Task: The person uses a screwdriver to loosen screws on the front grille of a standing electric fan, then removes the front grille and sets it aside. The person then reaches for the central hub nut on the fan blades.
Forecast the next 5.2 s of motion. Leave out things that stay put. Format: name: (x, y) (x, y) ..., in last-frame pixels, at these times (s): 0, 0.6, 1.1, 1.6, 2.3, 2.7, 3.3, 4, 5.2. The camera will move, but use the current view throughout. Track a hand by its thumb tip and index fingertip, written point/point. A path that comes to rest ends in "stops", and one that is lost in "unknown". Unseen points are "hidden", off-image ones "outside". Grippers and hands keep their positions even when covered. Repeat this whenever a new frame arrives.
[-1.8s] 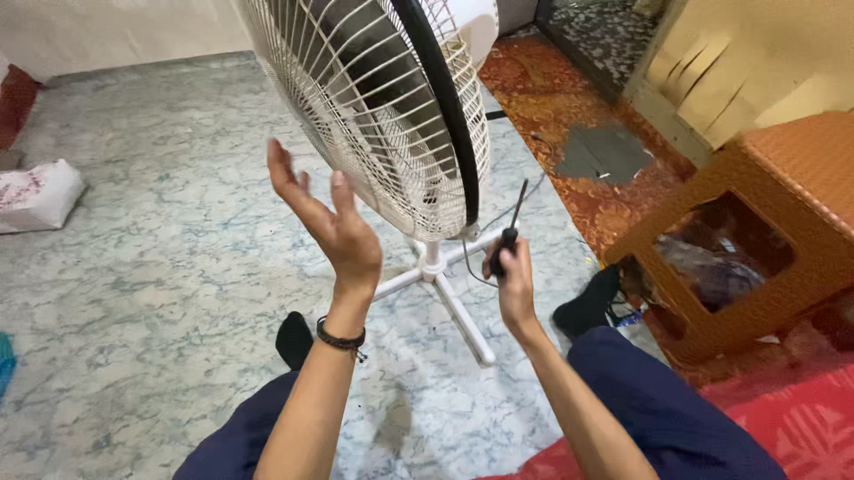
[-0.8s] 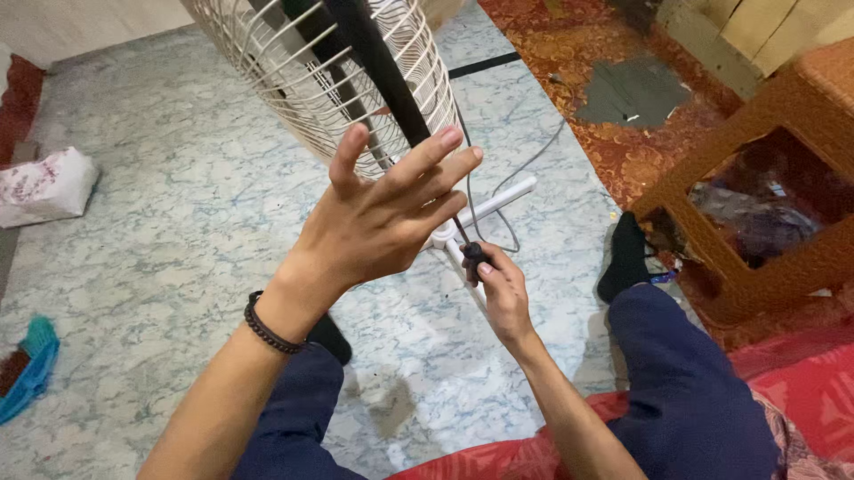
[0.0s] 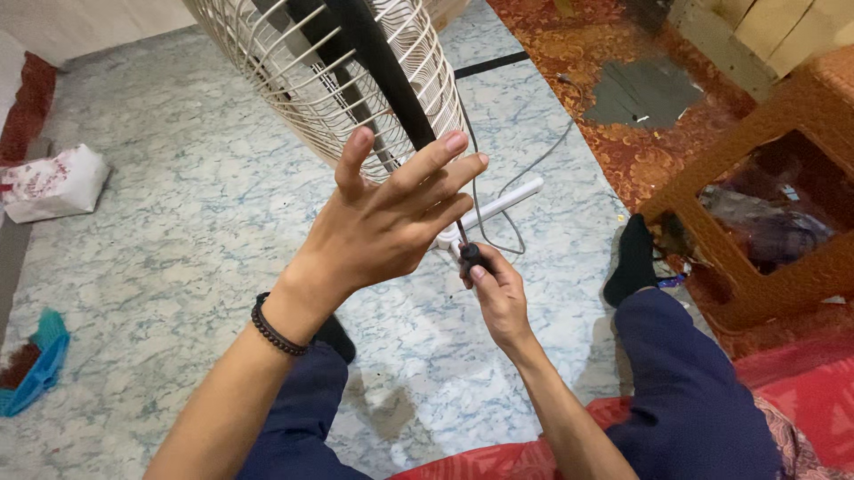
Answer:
right hand: (474, 269)/(462, 251) (486, 254)/(462, 265) (503, 248)/(487, 237) (477, 251)/(459, 265) (486, 250)/(466, 260) (484, 248)/(462, 258) (485, 248)/(467, 259) (486, 248)/(464, 259) (489, 256)/(465, 257)

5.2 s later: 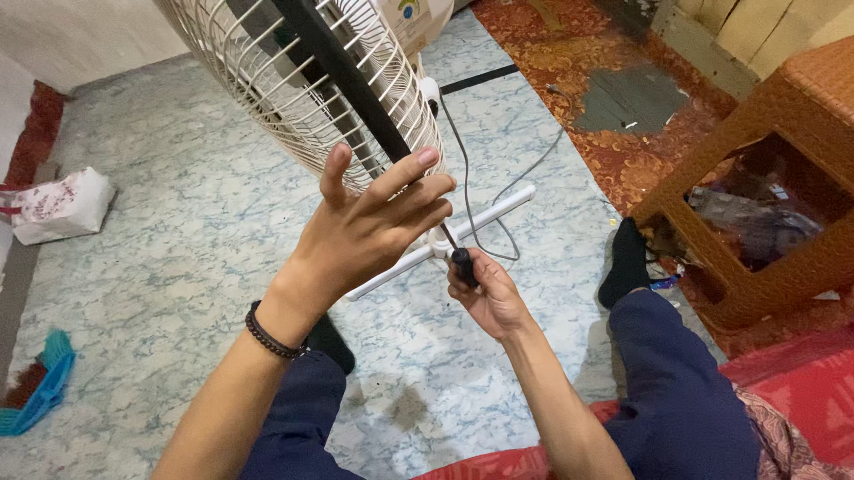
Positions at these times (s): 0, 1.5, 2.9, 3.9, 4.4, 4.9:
left hand: (429, 208)/(435, 210) (431, 207)/(434, 207) (422, 210)/(434, 208) (435, 236)/(348, 194) (445, 208)/(354, 196) (449, 204)/(361, 192)
right hand: (482, 260)/(460, 261) (477, 258)/(453, 265) (479, 260)/(455, 266) (470, 261)/(445, 258) (451, 265)/(443, 250) (454, 259)/(444, 242)

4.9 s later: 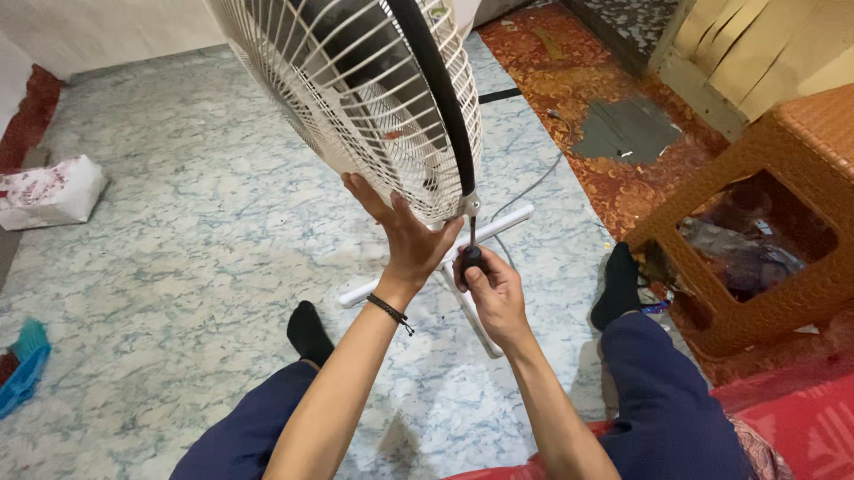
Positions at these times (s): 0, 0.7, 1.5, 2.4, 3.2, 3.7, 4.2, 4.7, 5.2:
black-handled screwdriver: (472, 248) (472, 248) (468, 252) (479, 246) (482, 241) (488, 242) (483, 242) stops
left hand: (467, 217)/(392, 198) (460, 211)/(397, 192) (459, 212)/(402, 191) (468, 212)/(424, 192) (466, 208)/(427, 184) stops
right hand: (470, 271)/(458, 253) (470, 267)/(468, 249) (470, 267)/(459, 262) (473, 263)/(469, 248) (482, 260)/(469, 246) (481, 257)/(482, 244) (485, 259)/(471, 249) (498, 259)/(473, 244) (479, 260)/(478, 242)

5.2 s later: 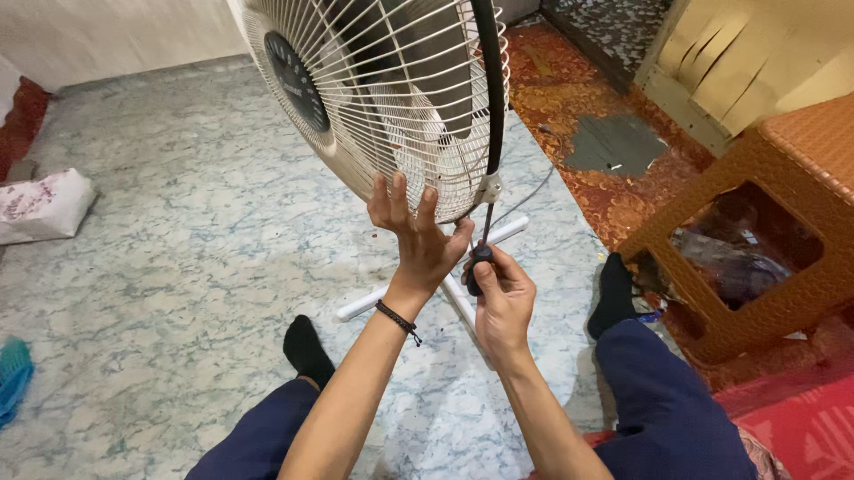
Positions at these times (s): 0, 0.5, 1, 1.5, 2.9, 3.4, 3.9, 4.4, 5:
right hand: (482, 267)/(480, 249) (496, 264)/(474, 256) (489, 260)/(474, 248) (489, 261)/(468, 254) (500, 259)/(477, 247) (490, 260)/(480, 249) (491, 261)/(465, 255) (483, 259)/(483, 252) (482, 250)/(465, 262)

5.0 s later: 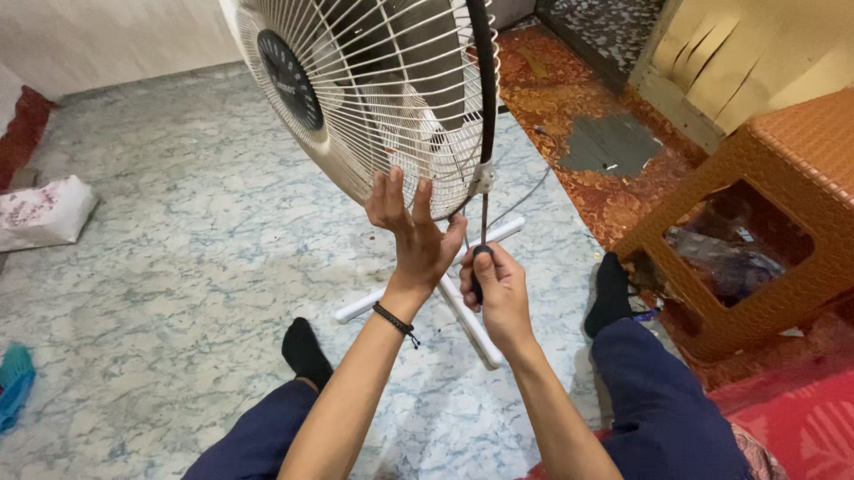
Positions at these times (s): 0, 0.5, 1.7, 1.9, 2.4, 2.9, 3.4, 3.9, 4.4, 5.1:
left hand: (457, 212)/(425, 184) (453, 210)/(424, 182) (457, 213)/(425, 183) (454, 214)/(425, 186) (452, 215)/(422, 186) (458, 215)/(429, 188) (459, 218)/(424, 188) (459, 221)/(438, 189) (459, 217)/(442, 184) (455, 217)/(439, 180)
right hand: (482, 252)/(465, 265) (482, 260)/(468, 246) (496, 257)/(471, 248) (495, 258)/(465, 254) (492, 258)/(475, 248) (502, 260)/(474, 253) (518, 252)/(491, 252) (502, 257)/(477, 267) (514, 260)/(472, 269) (505, 262)/(471, 263)

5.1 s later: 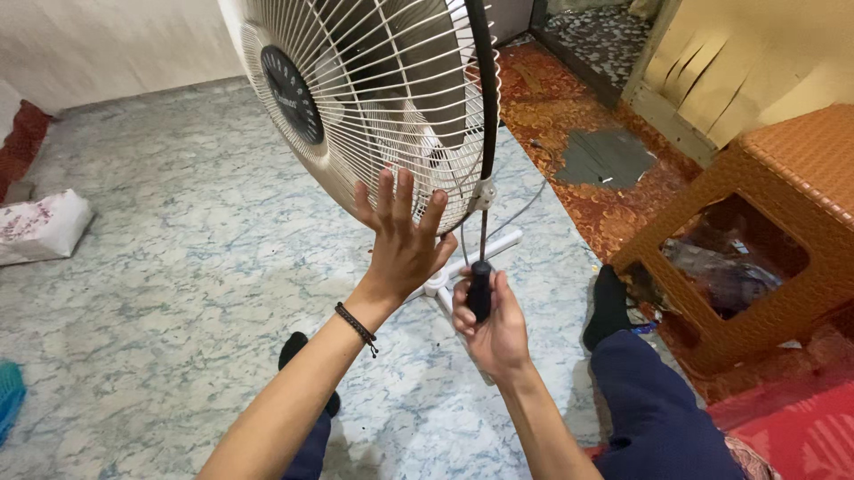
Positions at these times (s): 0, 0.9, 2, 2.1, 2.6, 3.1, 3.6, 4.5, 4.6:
left hand: (455, 230)/(440, 195) (450, 227)/(441, 186) (455, 225)/(453, 184) (455, 224)/(451, 183) (454, 222)/(449, 180) (453, 220)/(451, 181) (454, 223)/(450, 187) (458, 218)/(437, 187) (461, 219)/(444, 184)
right hand: (505, 275)/(471, 276) (479, 282)/(469, 268) (485, 273)/(475, 256) (493, 274)/(466, 261) (498, 265)/(467, 260) (495, 265)/(475, 254) (492, 269)/(468, 254) (496, 266)/(460, 265) (491, 271)/(459, 265)

